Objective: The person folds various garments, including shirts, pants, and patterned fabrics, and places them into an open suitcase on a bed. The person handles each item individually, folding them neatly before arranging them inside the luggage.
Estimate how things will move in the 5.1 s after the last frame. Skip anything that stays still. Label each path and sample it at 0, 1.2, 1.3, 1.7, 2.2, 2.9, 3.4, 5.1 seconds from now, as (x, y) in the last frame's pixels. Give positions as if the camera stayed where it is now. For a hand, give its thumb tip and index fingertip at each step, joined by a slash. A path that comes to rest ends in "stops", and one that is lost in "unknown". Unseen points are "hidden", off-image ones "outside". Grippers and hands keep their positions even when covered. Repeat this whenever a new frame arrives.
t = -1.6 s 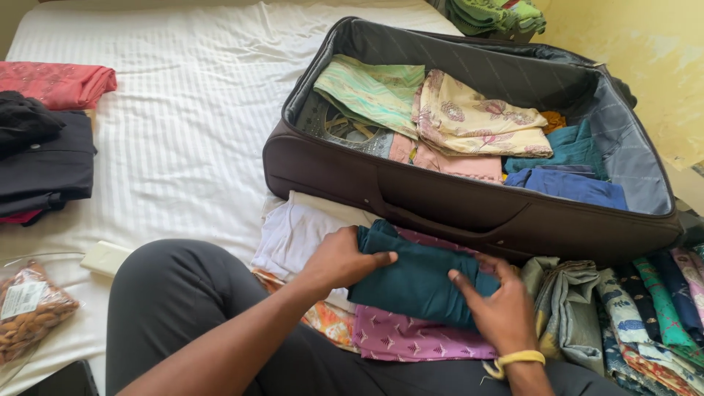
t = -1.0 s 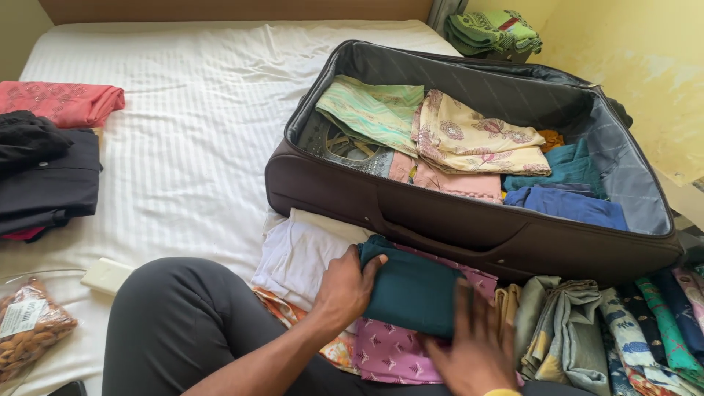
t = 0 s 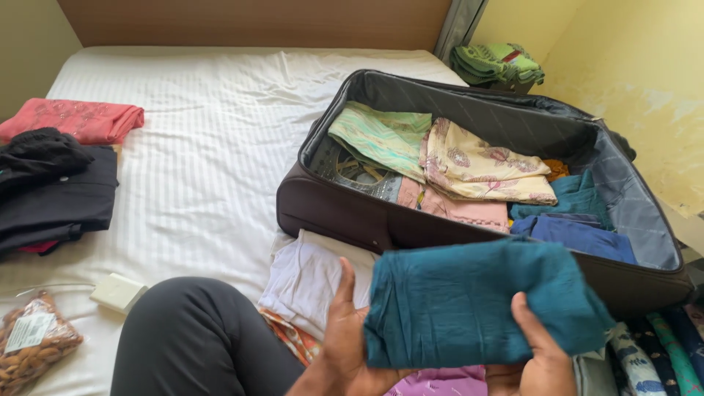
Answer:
dark teal folded garment: (479, 303) (376, 148) (370, 161) (369, 179) (359, 183) (355, 179) (360, 191) (355, 172)
pink-purple patterned top: (442, 382) (442, 382) (442, 382) (442, 382) (442, 382) (442, 382) (442, 382) (427, 334)
left hand: (343, 258)/(434, 279) (349, 124)/(344, 121) (344, 137)/(340, 129) (330, 155)/(329, 142) (371, 183)/(361, 153) (363, 203)/(370, 139) (354, 204)/(357, 159) (408, 345)/(389, 306)
right hand: (524, 299)/(523, 280) (410, 146)/(417, 143) (404, 157)/(414, 155) (392, 172)/(400, 169) (370, 187)/(377, 157) (369, 184)/(374, 153) (373, 190)/(386, 166) (461, 282)/(455, 286)

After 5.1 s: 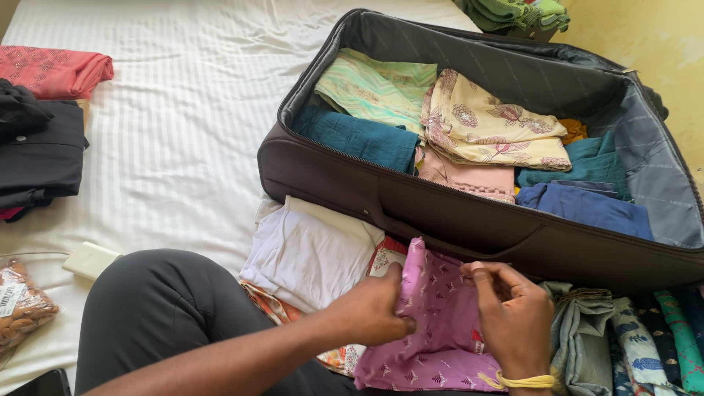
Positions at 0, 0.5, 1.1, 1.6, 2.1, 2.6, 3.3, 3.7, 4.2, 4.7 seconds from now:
pink-purple patterned top: (440, 324) (508, 314) (487, 298) (551, 217) (520, 151) (487, 188) (471, 196) (459, 197) (469, 198) (468, 203)
left hand: (418, 332)/(397, 287) (513, 267)/(506, 270) (465, 272)/(470, 268) (504, 147)/(504, 133) (493, 117)/(475, 51) (443, 195)/(450, 153) (438, 192)/(453, 166) (427, 195)/(446, 161) (454, 228)/(468, 165) (445, 209)/(457, 176)

